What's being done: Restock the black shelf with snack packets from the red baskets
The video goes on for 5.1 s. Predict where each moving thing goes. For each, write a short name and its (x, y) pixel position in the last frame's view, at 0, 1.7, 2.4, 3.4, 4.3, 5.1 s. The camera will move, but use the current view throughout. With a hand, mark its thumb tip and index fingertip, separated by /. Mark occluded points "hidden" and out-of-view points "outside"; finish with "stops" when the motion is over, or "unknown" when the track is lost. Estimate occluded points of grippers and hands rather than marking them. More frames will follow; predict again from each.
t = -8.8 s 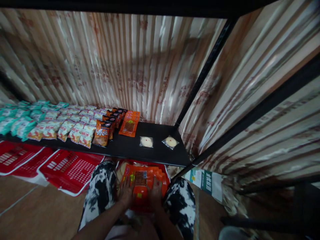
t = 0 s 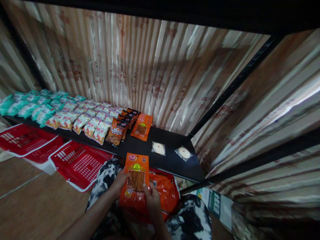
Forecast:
orange snack stick packet: (135, 180) (137, 156) (137, 150) (138, 147) (140, 142) (141, 138)
left hand: (133, 176)/(134, 169) (130, 152)/(130, 150) (129, 149)/(130, 146) (133, 138)/(132, 137) (134, 135)/(134, 132) (137, 132)/(137, 130)
right hand: (144, 183)/(142, 183) (144, 158)/(143, 159) (144, 152)/(144, 155) (143, 149)/(144, 151) (145, 143)/(145, 146) (146, 137)/(145, 139)

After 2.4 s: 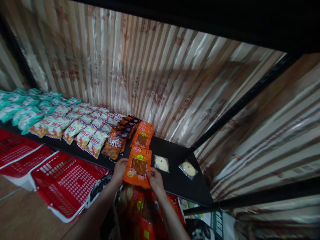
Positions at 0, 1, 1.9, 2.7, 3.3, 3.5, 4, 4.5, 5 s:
orange snack stick packet: (138, 167) (139, 162) (140, 156) (142, 150) (143, 145) stops
left hand: (128, 165)/(129, 161) (133, 151)/(131, 149) (134, 147)/(133, 143) (137, 143)/(137, 141) (139, 142)/(141, 140) stops
right hand: (146, 169)/(145, 172) (145, 165)/(145, 167) (146, 157)/(146, 161) (147, 149)/(145, 151) (149, 145)/(150, 144) (149, 145)/(151, 143) stops

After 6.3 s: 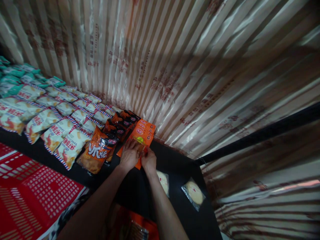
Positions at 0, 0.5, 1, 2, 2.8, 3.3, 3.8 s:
right hand: (144, 152)/(145, 147) (144, 152)/(146, 147) (145, 145)/(146, 139) (145, 143)/(149, 136) (149, 140)/(151, 135) (149, 143)/(150, 135) (149, 143)/(148, 137)

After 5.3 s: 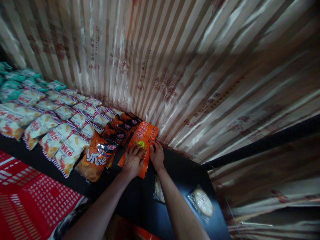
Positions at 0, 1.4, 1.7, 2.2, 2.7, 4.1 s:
left hand: (141, 161)/(145, 151) (144, 167)/(149, 161) (147, 184)/(154, 178) outside outside outside
right hand: (153, 146)/(152, 142) (155, 164)/(150, 156) (155, 179)/(149, 169) (155, 239)/(146, 221) outside outside

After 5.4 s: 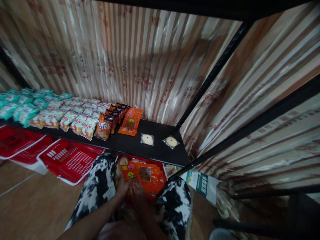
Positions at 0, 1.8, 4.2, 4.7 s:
left hand: (130, 180)/(129, 173) (126, 171)/(124, 172) (130, 177)/(131, 172) unknown
right hand: (133, 186)/(129, 188) (137, 181)/(133, 184) (136, 181)/(135, 179) (141, 178)/(141, 184)

